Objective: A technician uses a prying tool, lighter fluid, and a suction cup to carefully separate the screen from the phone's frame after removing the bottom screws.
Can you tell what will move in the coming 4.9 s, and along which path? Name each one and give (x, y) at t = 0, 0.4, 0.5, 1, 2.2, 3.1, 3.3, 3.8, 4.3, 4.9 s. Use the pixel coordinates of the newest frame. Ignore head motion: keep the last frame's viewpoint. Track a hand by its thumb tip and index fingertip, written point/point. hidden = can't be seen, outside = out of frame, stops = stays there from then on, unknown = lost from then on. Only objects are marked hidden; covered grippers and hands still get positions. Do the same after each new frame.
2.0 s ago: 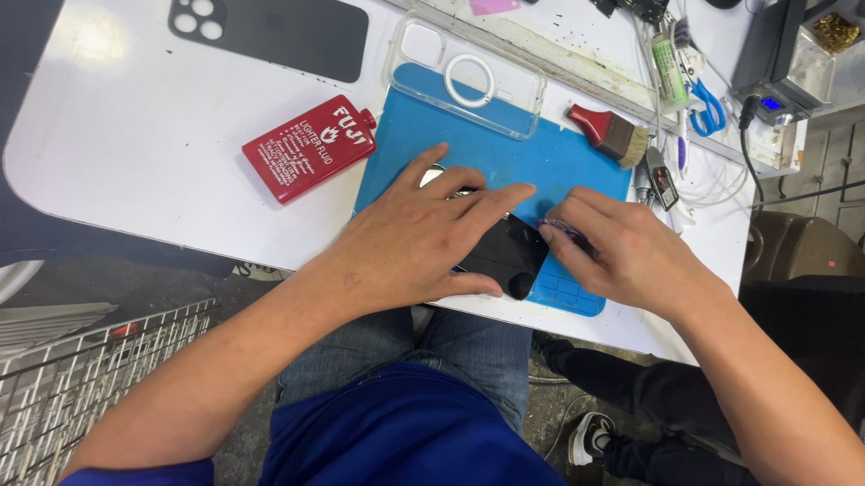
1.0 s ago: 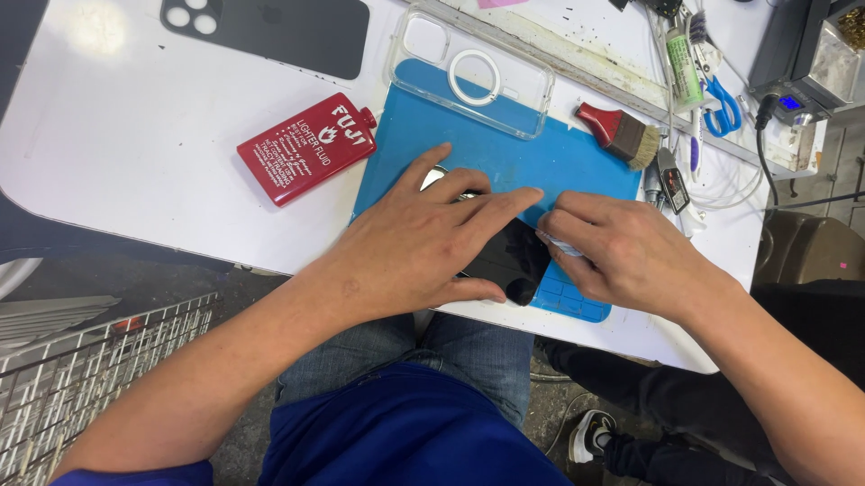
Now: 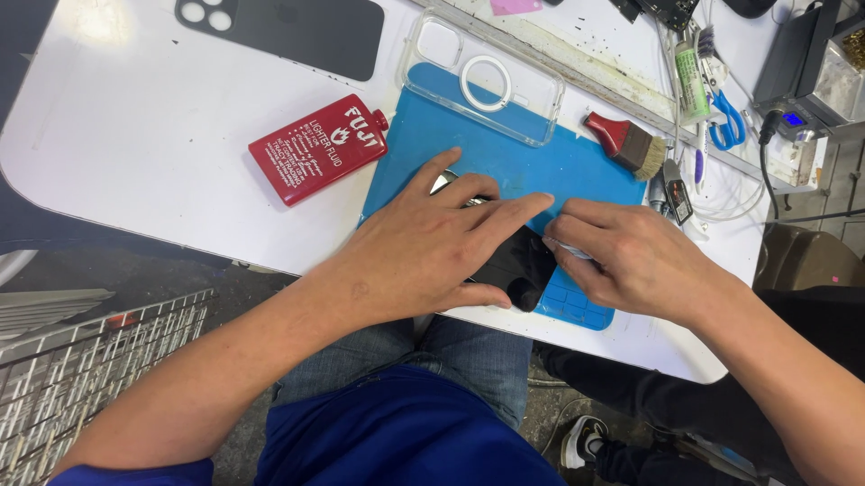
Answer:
thin purple plastic pry card: (572, 250) (584, 254) (589, 257) (573, 248) (578, 245) hidden hidden hidden hidden hidden
right hand: (556, 246)/(557, 246) (563, 248)/(558, 247) (564, 249)/(561, 251) (558, 247)/(555, 248) (565, 247)/(567, 243) stops

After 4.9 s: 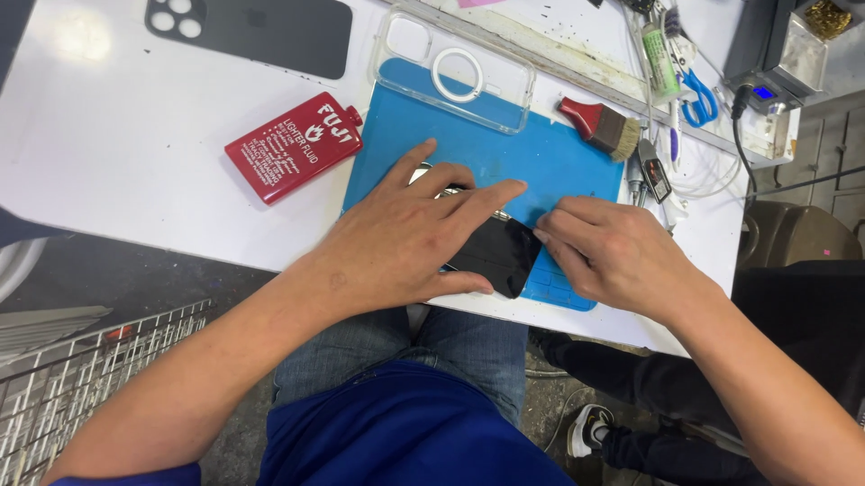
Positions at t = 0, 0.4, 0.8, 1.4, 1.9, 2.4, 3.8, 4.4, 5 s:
black smartphone: (469, 231) (469, 233) (463, 235) (468, 240) (471, 236) (489, 233) (473, 228) (479, 228) (470, 233)
thin purple plastic pry card: hidden hidden hidden hidden hidden (586, 228) hidden hidden (563, 227)
left hand: (489, 292)/(517, 187) (486, 296)/(520, 190) (489, 300)/(521, 166) (493, 305)/(515, 160) (494, 304)/(519, 158) (505, 295)/(535, 165) (497, 292)/(519, 184) (498, 292)/(523, 179) (491, 299)/(523, 188)
right hand: (549, 236)/(549, 235) (545, 232)/(552, 238) (517, 216)/(505, 210) (539, 235)/(550, 241) (538, 234)/(554, 244) (560, 238)/(560, 230) (547, 230)/(550, 228) (554, 229)/(559, 235) (552, 257)/(541, 225)

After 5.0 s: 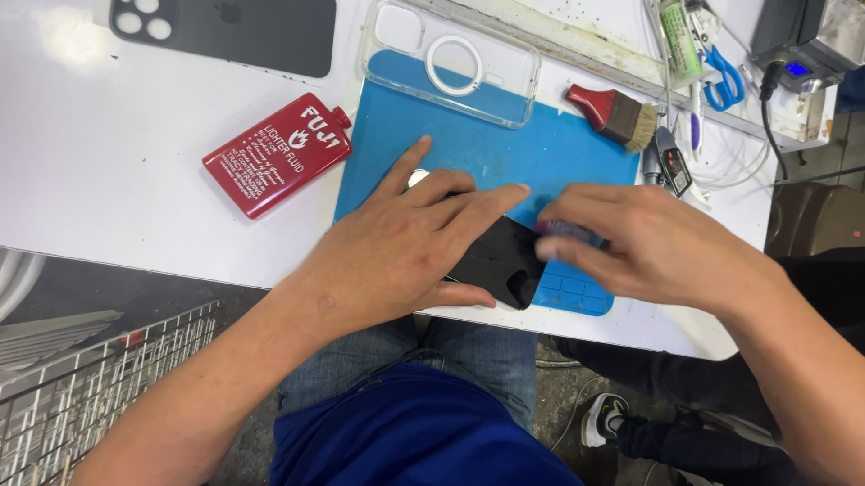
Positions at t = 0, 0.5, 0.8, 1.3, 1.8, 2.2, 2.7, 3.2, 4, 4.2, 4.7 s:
black smartphone: (464, 240) (467, 231) (460, 231) (457, 228) (456, 233) (459, 227) (460, 232) (464, 234) (471, 228) (470, 225) (478, 226)
thin purple plastic pry card: (562, 231) (557, 210) stops
crumpled white tissue: hidden hidden hidden hidden hidden hidden (761, 206) (555, 258) (543, 238) (545, 230) (566, 237)
left hand: (489, 307)/(517, 191) (506, 299)/(527, 196) (505, 295)/(528, 196) (510, 294)/(526, 192) (508, 297)/(525, 198) (508, 297)/(525, 199) (510, 292)/(527, 192) (511, 292)/(523, 188) (532, 288)/(518, 251) (531, 280)/(511, 261) (543, 244)/(524, 240)
right hand: (553, 261)/(540, 225) (651, 234)/(654, 233) (665, 255)/(649, 264) outside/(839, 57) outside/(748, 15) (822, 37)/(809, 36) (796, 206)/(800, 220) (568, 284)/(564, 263) (532, 300)/(542, 231) (526, 294)/(550, 214) (577, 261)/(588, 226)

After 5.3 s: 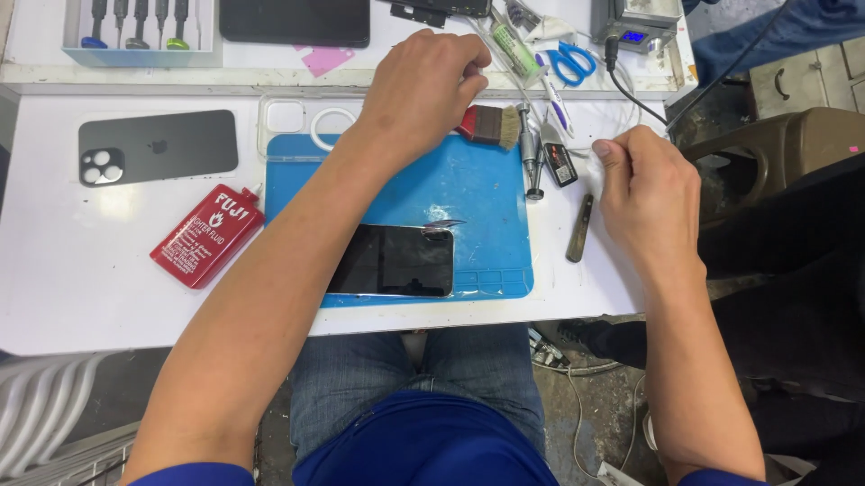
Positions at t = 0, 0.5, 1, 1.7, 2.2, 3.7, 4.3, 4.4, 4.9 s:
black smartphone: (384, 259) (384, 259) (379, 264) (377, 267) (379, 277) stops
crumpled white tissue: (597, 159) (590, 162) (579, 167) stops
left hand: (473, 78)/(476, 81) (497, 69)/(499, 60) (420, 292)/(412, 220) (401, 306)/(379, 234) (401, 307)/(380, 236) (404, 318)/(378, 243) stops
right hand: (609, 151)/(617, 170) (608, 146)/(605, 126) (435, 239)/(429, 217) (429, 239)/(432, 235) (432, 242)/(434, 235) (436, 243)/(448, 251) (445, 243)/(448, 251) (445, 245)/(447, 251) (427, 248)/(442, 255)

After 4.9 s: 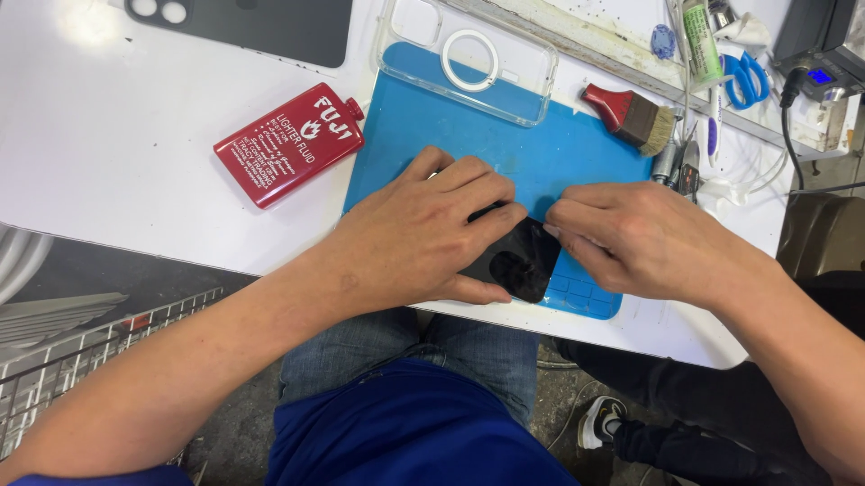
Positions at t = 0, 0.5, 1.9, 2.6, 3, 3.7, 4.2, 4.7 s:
black smartphone: (478, 239) (480, 235) (489, 218) (480, 192) stops
thin purple plastic pry card: hidden (577, 216) (567, 192) (633, 154) (646, 36) (652, 50) (682, 64) (620, 263)
blue-handled scissors: (737, 70) (737, 70) (737, 70) (737, 70) (734, 69) (816, 24) (711, 140) (599, 296)
left hand: (503, 302)/(507, 212) (508, 296)/(519, 210) (523, 284)/(548, 198) (632, 187)/(661, 143) (667, 66)/(634, 74) (666, 67)/(662, 61) (710, 81)/(699, 68) (636, 270)/(645, 258)
right hand: (558, 230)/(574, 243) (567, 226)/(567, 222) (584, 202)/(578, 197) (664, 190)/(673, 136) (764, 89)/(772, 72) (853, 21)/(799, 59) (696, 185)/(682, 142) (575, 342)/(583, 275)

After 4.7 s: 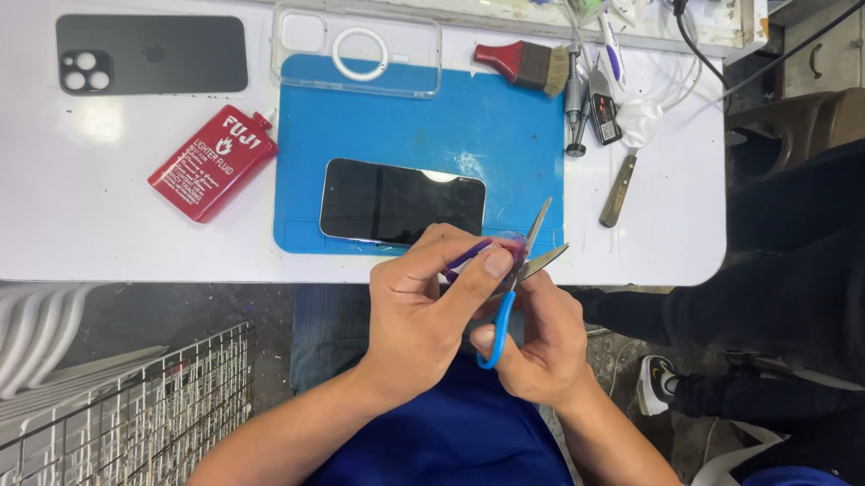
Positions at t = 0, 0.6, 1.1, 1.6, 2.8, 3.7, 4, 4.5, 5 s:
thin purple plastic pry card: (487, 254) (482, 250) (480, 266) (486, 250) (501, 254) (303, 361) (226, 367) (281, 342) (405, 312)
blue-handled scissors: (514, 282) (504, 279) (519, 302) (524, 294) (542, 296) (355, 379) (279, 388) (349, 357) (436, 337)
left hand: (498, 258)/(510, 244) (491, 261)/(507, 262) (492, 278)/(505, 269) (498, 259)/(517, 247) (507, 261)/(527, 264) (317, 375)/(327, 385) (245, 381)/(258, 382) (294, 356)/(288, 344) (393, 314)/(411, 331)
right hand: (480, 331)/(489, 266) (472, 322)/(492, 264) (509, 345)/(506, 286) (511, 329)/(519, 275) (530, 339)/(530, 283) (374, 420)/(354, 376) (305, 409)/(280, 381) (356, 395)/(341, 360) (428, 378)/(415, 326)

